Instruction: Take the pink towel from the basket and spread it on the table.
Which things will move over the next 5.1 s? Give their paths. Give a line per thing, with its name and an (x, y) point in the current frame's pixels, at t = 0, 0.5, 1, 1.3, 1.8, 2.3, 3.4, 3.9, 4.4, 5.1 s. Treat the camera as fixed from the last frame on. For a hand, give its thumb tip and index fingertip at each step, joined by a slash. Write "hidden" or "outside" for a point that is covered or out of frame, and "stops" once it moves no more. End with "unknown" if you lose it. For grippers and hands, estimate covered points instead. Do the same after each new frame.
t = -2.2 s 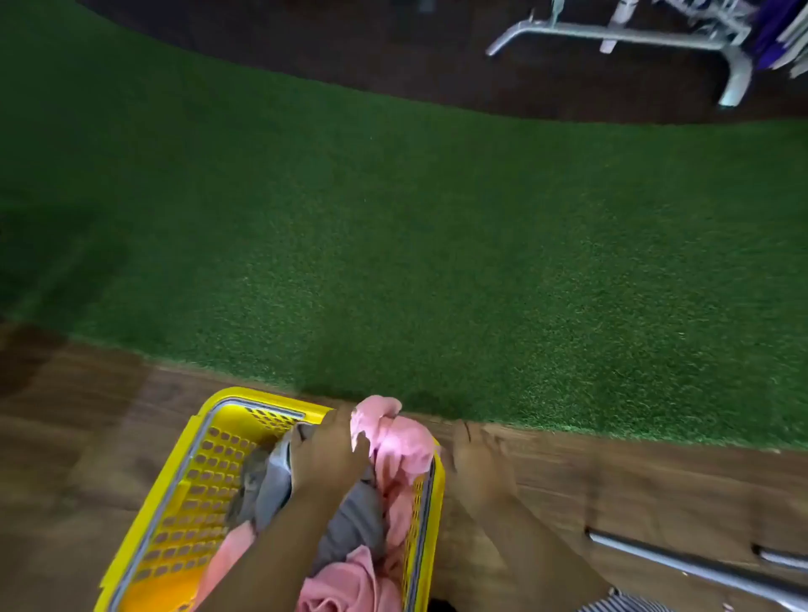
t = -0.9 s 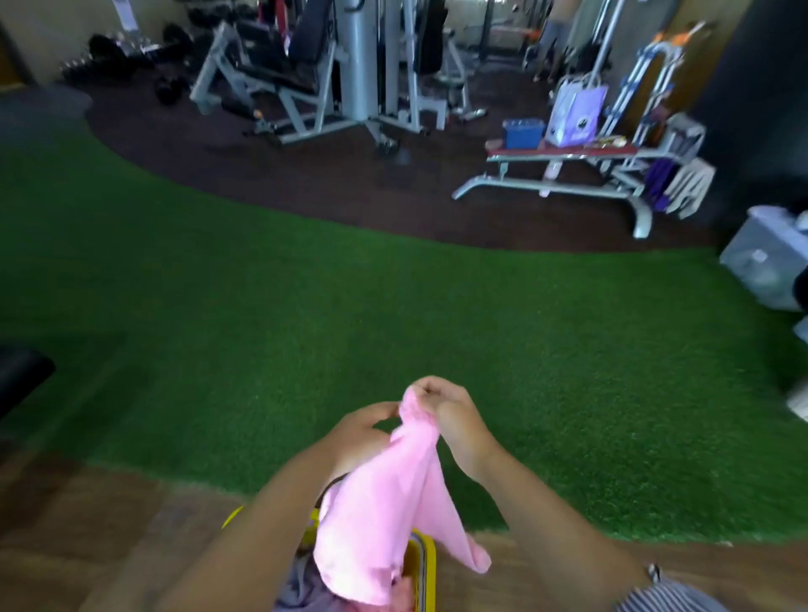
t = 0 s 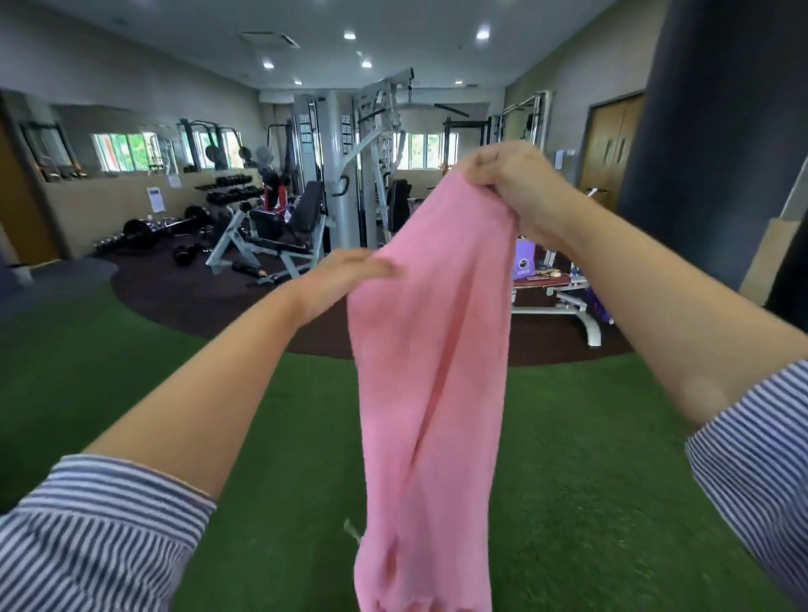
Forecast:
large pink towel: (429, 391) (491, 406) (485, 443) (448, 485) (484, 451) (489, 449) (676, 573) (747, 597) (690, 415) outside
left hand: (404, 269)/(400, 270) (304, 319)/(308, 318) (414, 275)/(384, 250) (462, 347)/(444, 307) (470, 307)/(470, 320) (428, 240)/(446, 219) (509, 299)/(529, 320) (650, 373)/(659, 395) (606, 303)/(602, 310) (745, 345)/(740, 356)
right hand: (468, 183)/(469, 187) (634, 164)/(626, 172) (576, 300)/(580, 291) (481, 327)/(473, 325) (544, 285)/(540, 274) (523, 385)/(525, 397) outside outside outside outside

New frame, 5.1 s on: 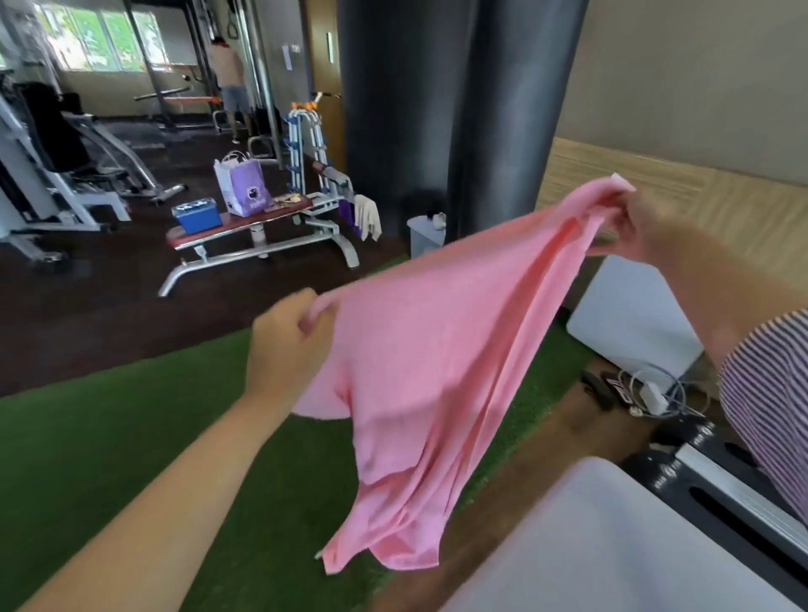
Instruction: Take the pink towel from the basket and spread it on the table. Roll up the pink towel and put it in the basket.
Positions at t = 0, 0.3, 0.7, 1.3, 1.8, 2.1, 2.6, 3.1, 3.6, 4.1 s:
large pink towel: (436, 360) (581, 514) outside outside outside hidden hidden hidden hidden hidden
left hand: (331, 319)/(314, 346) (466, 594)/(451, 591) outside outside unknown
right hand: (609, 212)/(600, 212) (766, 421)/(743, 411) outside outside outside unknown

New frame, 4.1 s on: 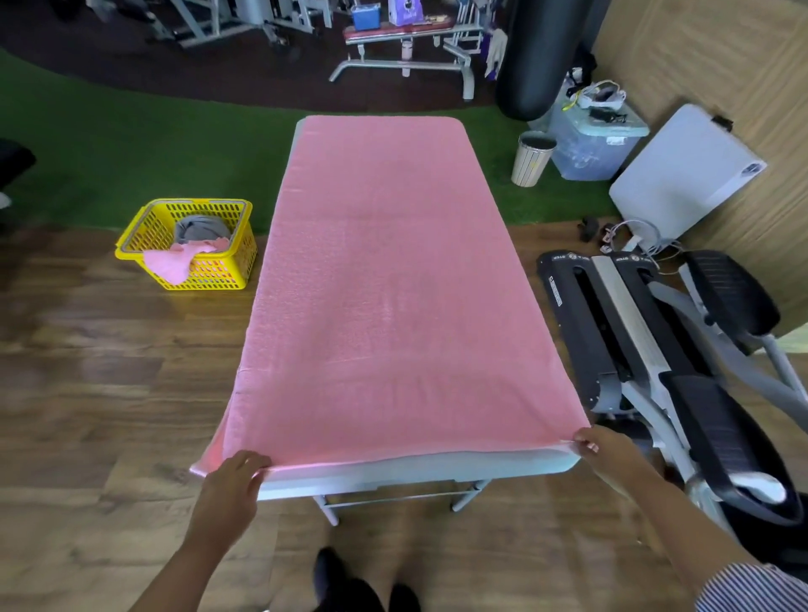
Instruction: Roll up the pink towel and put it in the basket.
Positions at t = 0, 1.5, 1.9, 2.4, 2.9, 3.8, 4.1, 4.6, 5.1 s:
left hand: (260, 470)/(268, 468) (263, 461)/(263, 446) (242, 469)/(263, 449) (261, 451)/(260, 449) (243, 469)/(265, 447) (236, 464)/(258, 444) (235, 462)/(260, 438) (242, 458)/(267, 432) (234, 466)/(265, 432)
right hand: (576, 448)/(575, 451) (565, 448)/(555, 434) (576, 443)/(568, 440) (570, 444)/(559, 435) (568, 447)/(558, 433) (563, 439)/(555, 430) (560, 437)/(555, 425) (565, 446)/(551, 420) (560, 441)/(550, 419)

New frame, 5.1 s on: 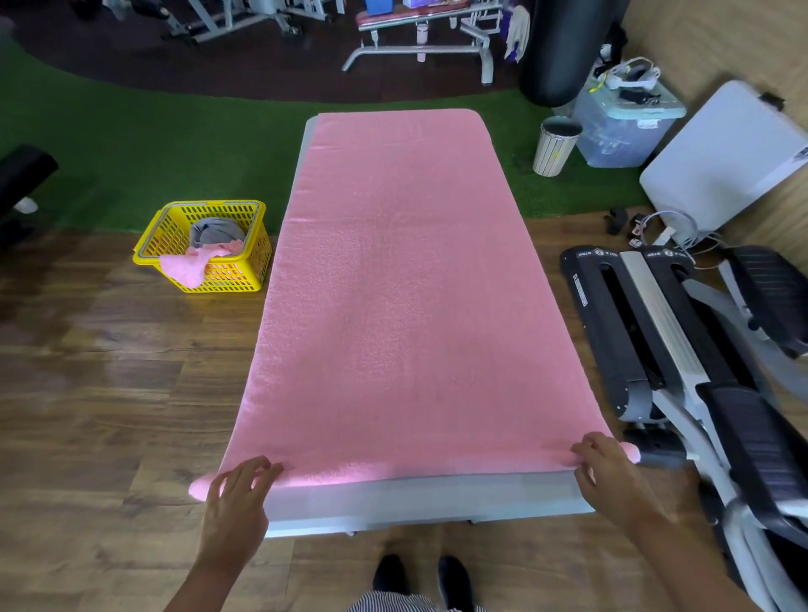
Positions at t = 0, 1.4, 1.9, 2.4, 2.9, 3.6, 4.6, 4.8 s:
left hand: (239, 505)/(272, 466) (283, 466)/(287, 449) (254, 474)/(275, 452) (258, 476)/(278, 450) (252, 466)/(268, 447) (249, 485)/(275, 456) (229, 485)/(237, 469) (231, 482)/(236, 473)
right hand: (589, 478)/(578, 454) (591, 482)/(575, 454) (588, 468)/(574, 449) (582, 465)/(570, 444) (583, 458)/(570, 441) (578, 463)/(576, 458) (573, 473)/(554, 451) (569, 467)/(554, 449)

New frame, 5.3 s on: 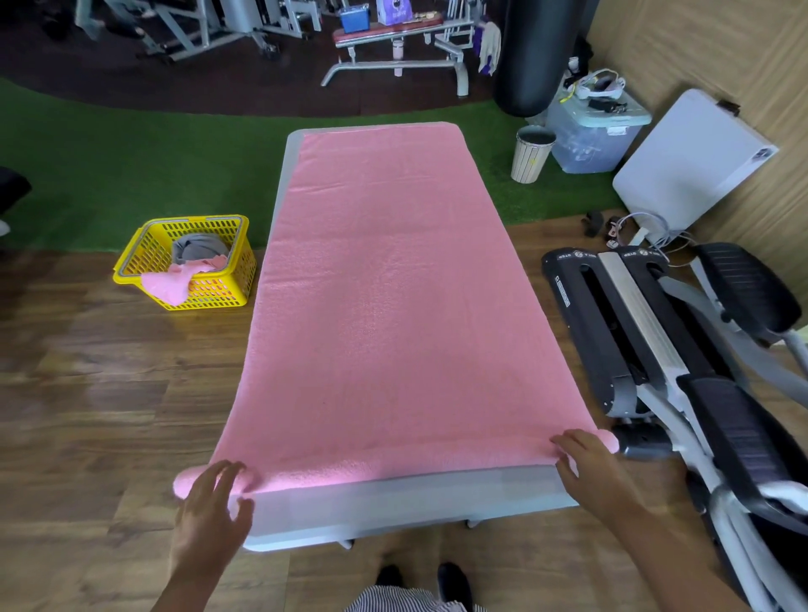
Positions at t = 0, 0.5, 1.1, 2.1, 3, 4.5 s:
left hand: (243, 500)/(237, 475) (223, 494)/(229, 491) (241, 502)/(248, 484) (267, 486)/(273, 465) (251, 497)/(255, 477) (252, 493)/(251, 475)
right hand: (565, 472)/(553, 449) (554, 474)/(536, 453) (582, 483)/(562, 459) (571, 482)/(556, 455) (562, 469)/(550, 444) (569, 462)/(555, 441)

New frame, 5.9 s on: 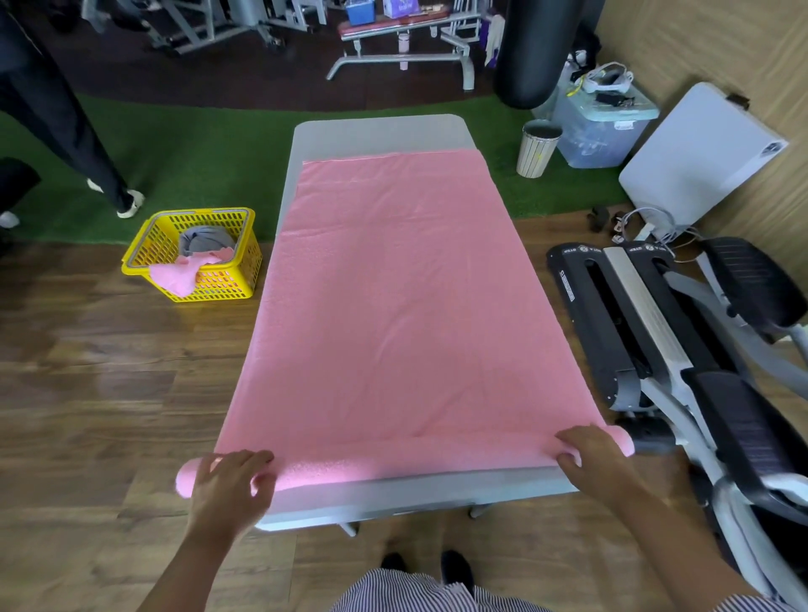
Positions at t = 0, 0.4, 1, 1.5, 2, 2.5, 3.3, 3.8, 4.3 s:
large pink towel: (401, 319) (405, 317) (406, 320) (407, 316) (410, 319) (387, 321) (382, 323) stops
left hand: (260, 472)/(268, 466) (253, 486)/(245, 461) (255, 455)/(265, 451) (253, 472)/(251, 445) (261, 470)/(267, 456) (238, 471)/(253, 455) (208, 471)/(210, 477) (238, 509)/(248, 471) (225, 462)/(235, 459)
right hand: (564, 460)/(559, 443) (568, 458)/(556, 440) (569, 443)/(559, 430) (566, 466)/(558, 437) (504, 469)/(495, 427) (341, 486)/(331, 463) (334, 495)/(328, 481) (333, 496)/(326, 482) (337, 481)/(330, 454)

